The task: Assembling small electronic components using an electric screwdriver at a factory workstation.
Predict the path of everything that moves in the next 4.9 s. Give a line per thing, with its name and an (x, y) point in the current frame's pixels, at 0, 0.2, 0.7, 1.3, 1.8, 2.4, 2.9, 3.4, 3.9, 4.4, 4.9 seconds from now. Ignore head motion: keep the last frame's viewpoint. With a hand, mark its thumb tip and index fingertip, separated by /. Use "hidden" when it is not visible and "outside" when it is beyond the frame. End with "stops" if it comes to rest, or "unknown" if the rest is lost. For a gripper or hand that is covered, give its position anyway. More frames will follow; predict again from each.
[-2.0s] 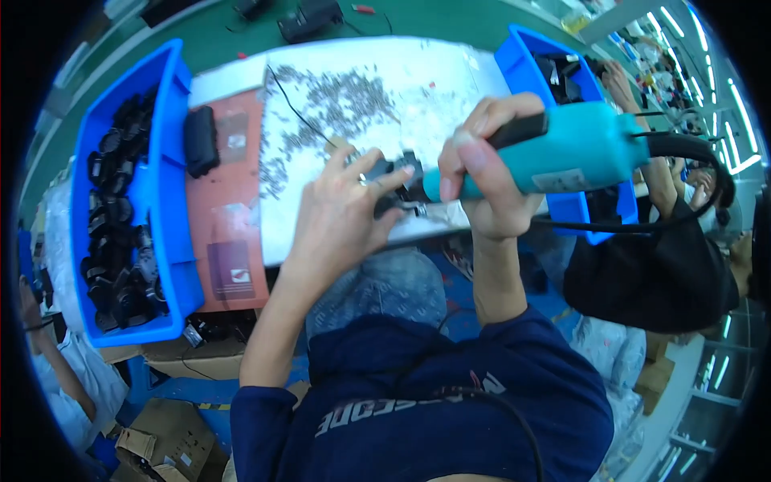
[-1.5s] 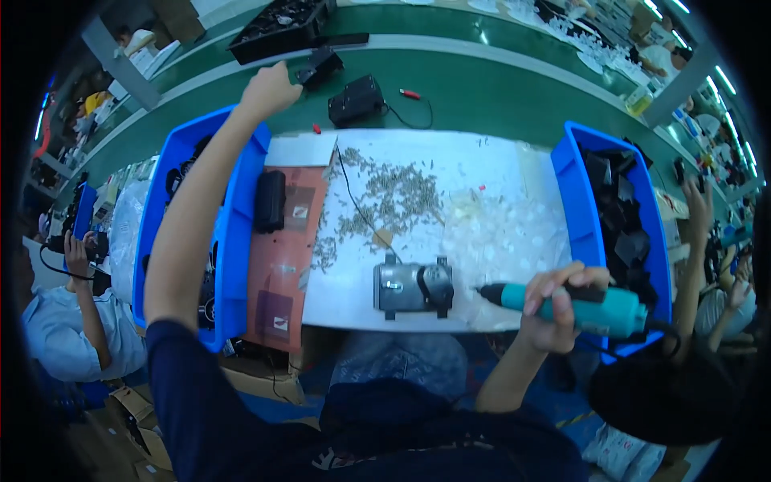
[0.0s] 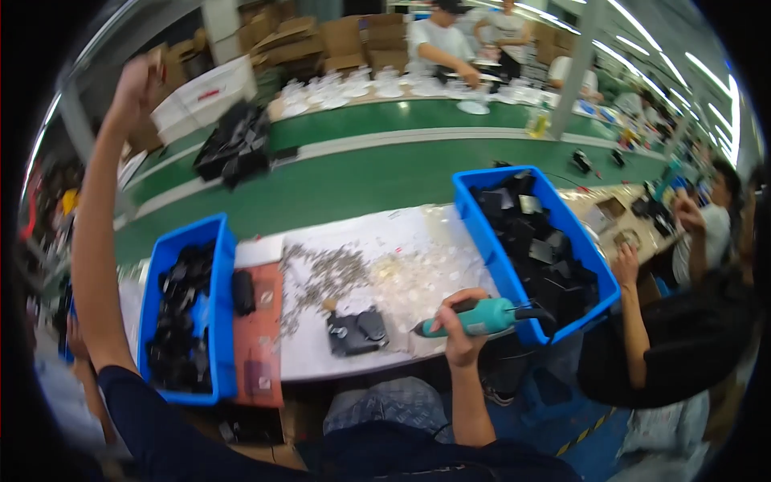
teal electric screwdriver: (472, 319) (480, 317) (474, 309) (467, 313) (475, 323) (465, 294) (416, 273) (446, 247) (429, 245) (412, 237) (395, 237)
black gearbox unit with wire: (245, 123) (196, 195) (146, 461) hidden hidden hidden hidden hidden hidden hidden hidden
black gearbox unit with wire: (246, 166) (197, 290) outside hidden hidden hidden hidden hidden hidden hidden hidden
right hand: (442, 311)/(457, 299) (454, 304)/(467, 292) (460, 287)/(467, 278) (452, 298)/(462, 281) (450, 312)/(463, 297) (440, 281)/(452, 263) (425, 258)/(422, 235) (423, 225)/(443, 202) (406, 245)/(418, 220) (382, 249)/(390, 230) (366, 257)/(370, 247)

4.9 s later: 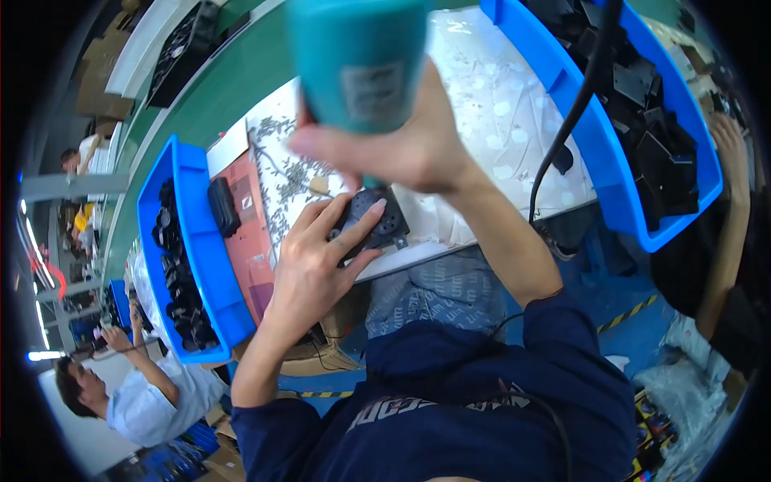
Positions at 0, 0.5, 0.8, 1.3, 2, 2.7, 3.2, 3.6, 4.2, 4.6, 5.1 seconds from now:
teal electric screwdriver: (359, 66) (550, 133) (541, 132) (571, 208) (533, 322) (475, 350) (510, 349) (434, 293) (363, 273) (395, 280) (462, 242)
black gearbox unit with wire: (365, 223) (113, 51) (226, 85) (197, 114) (126, 226) stops
black gearbox unit with wire: outside outside outside (322, 2) (354, 230) stops
left hand: (369, 249)/(381, 204) (128, 46)/(102, 53) (235, 69)/(219, 41) (315, 25)/outside (240, 303)/(219, 264) (172, 257)/(172, 251) (351, 237)/(356, 227) (333, 214)/(332, 203) (320, 199)/(321, 167) (296, 215)/(289, 181) (220, 266)/(212, 253)
right hand: (308, 124)/(312, 101) (540, 128)/(549, 95) (514, 135)/(531, 104) (547, 218)/(573, 165) (542, 338)/(578, 288) (446, 341)/(473, 313) (459, 346)/(477, 321) (399, 300)/(390, 268) (379, 269)/(334, 214) (395, 280)/(358, 245) (428, 248)/(418, 204)

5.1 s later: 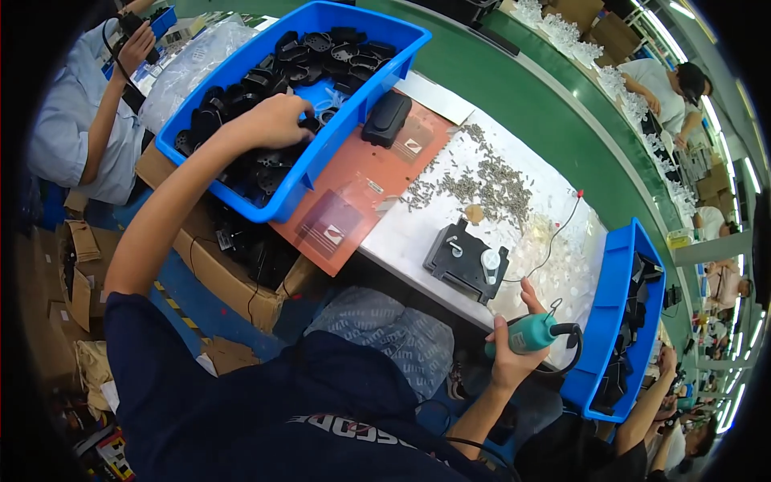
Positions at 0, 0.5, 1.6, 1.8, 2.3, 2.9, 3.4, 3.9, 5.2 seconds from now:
teal electric screwdriver: (525, 335) (526, 347) (514, 362) (521, 365) (512, 359) (625, 365) (659, 239) (612, 203) (618, 217)
black perforated plastic cover: (310, 123) (381, 83) (500, 277) (494, 276) stops
left hand: (306, 132)/(310, 114) (378, 93)/(394, 55) (472, 257)/(503, 261) (477, 262)/(500, 261) (477, 281)/(502, 263) (486, 210)/(496, 177) (495, 175)/(499, 161) (471, 190)/(487, 171) (482, 194)/(496, 180)
right hand: (497, 319)/(525, 293) (497, 330)/(523, 313) (487, 347)/(513, 333) (493, 348)/(518, 337) (486, 341)/(510, 330) (626, 345)/(649, 324) (643, 200)/(647, 192) (597, 180)/(607, 182) (606, 189)/(615, 191)

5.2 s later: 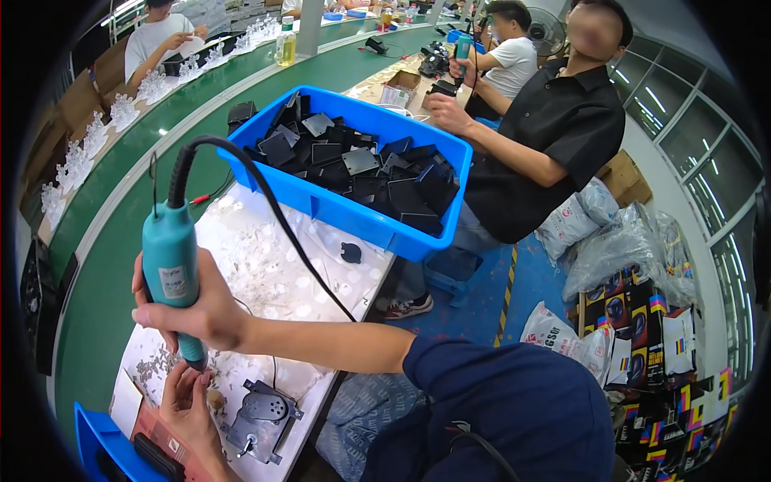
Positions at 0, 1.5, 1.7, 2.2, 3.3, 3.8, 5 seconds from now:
teal electric screwdriver: (172, 271) (262, 388) (265, 420) (237, 446) (242, 428) (239, 437) (361, 377)
left hand: (199, 378)/(183, 360) (245, 386)/(231, 351) (265, 395)/(252, 360) (267, 395)/(259, 366) (266, 393)/(255, 361) (266, 394)/(256, 361) (176, 375)/(178, 366)
right hand: (140, 318)/(142, 284) (241, 364)/(167, 338) (263, 428)/(175, 386) (237, 448)/(186, 435) (245, 423)/(157, 394) (232, 428)/(179, 410) (347, 398)/(333, 359)

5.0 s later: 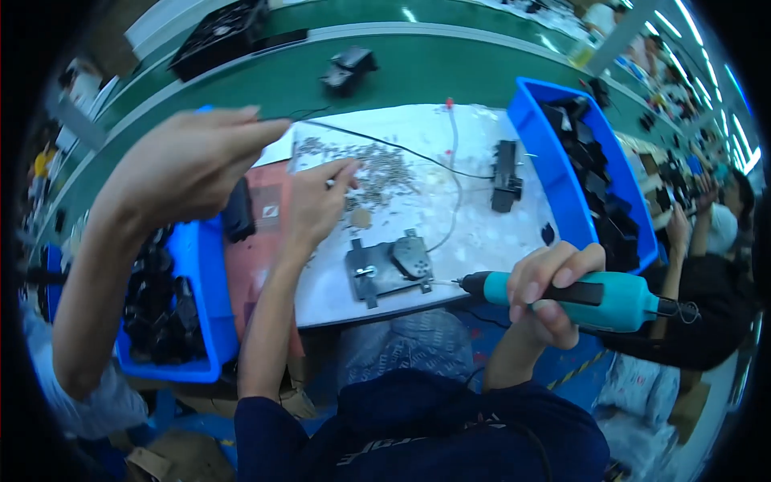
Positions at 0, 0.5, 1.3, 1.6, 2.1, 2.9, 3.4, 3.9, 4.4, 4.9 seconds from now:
teal electric screwdriver: (572, 296) (604, 317) (594, 280) (581, 290) (567, 308) (565, 305) (567, 301) (598, 251) (594, 262) (583, 243)
black gearbox unit with wire: (506, 176) (506, 176) (532, 166) (661, 91) (648, 184) (642, 166) (632, 143) stops
black gearbox unit with wire: (349, 71) (349, 71) (349, 71) (349, 71) (349, 71) (349, 71) (349, 71) (349, 71) (195, 84) (513, 150)
left hand: (355, 168)/(360, 165) (355, 177)/(366, 140) (491, 181)/(520, 103) (659, 73)/(634, 74) (646, 194)/(633, 160) (632, 170)/(621, 146) (601, 142)/(602, 127) (191, 57)/(187, 58) (196, 105)/(198, 84) (486, 144)/(528, 131)
right hand: (544, 302)/(569, 270) (569, 303)/(596, 287) (560, 256)/(579, 247) (560, 264)/(578, 259) (547, 273)/(569, 268) (549, 270)/(568, 270) (551, 270)/(562, 266) (580, 232)/(592, 218) (569, 238)/(585, 227) (546, 222)/(568, 213)

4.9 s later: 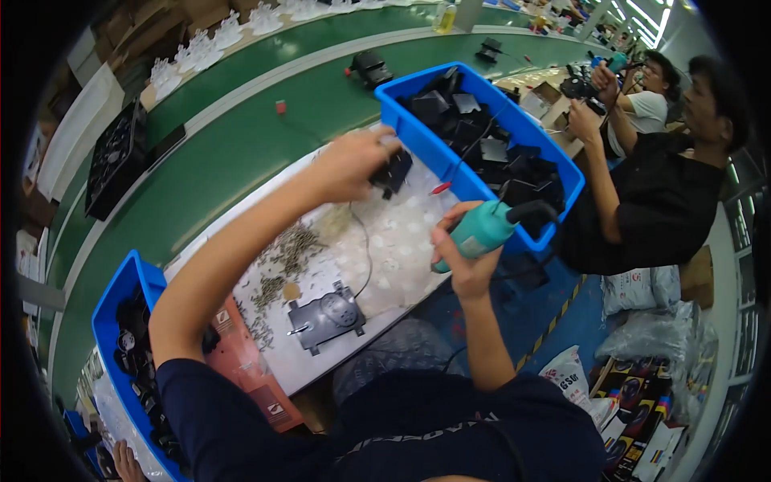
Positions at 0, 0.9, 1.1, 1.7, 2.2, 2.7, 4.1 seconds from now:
teal electric screwdriver: (477, 234) (493, 221) (490, 214) (474, 196) (458, 223) (466, 224) (443, 246)
black gearbox unit with wire: (370, 69) (331, 68) (203, 15) outside (263, 436) hidden hidden
left hand: (362, 178)/(394, 147) (306, 64)/(319, 41) (189, 41)/(168, 12) outside (281, 432)/(267, 435) (315, 399)/(277, 388) (362, 387)/(352, 359)
right hand: (434, 233)/(451, 215) (462, 220)/(472, 204) (466, 208)/(473, 190) (448, 179)/(451, 175) (413, 223)/(422, 209) (426, 223)/(435, 205) (408, 261)/(430, 243)

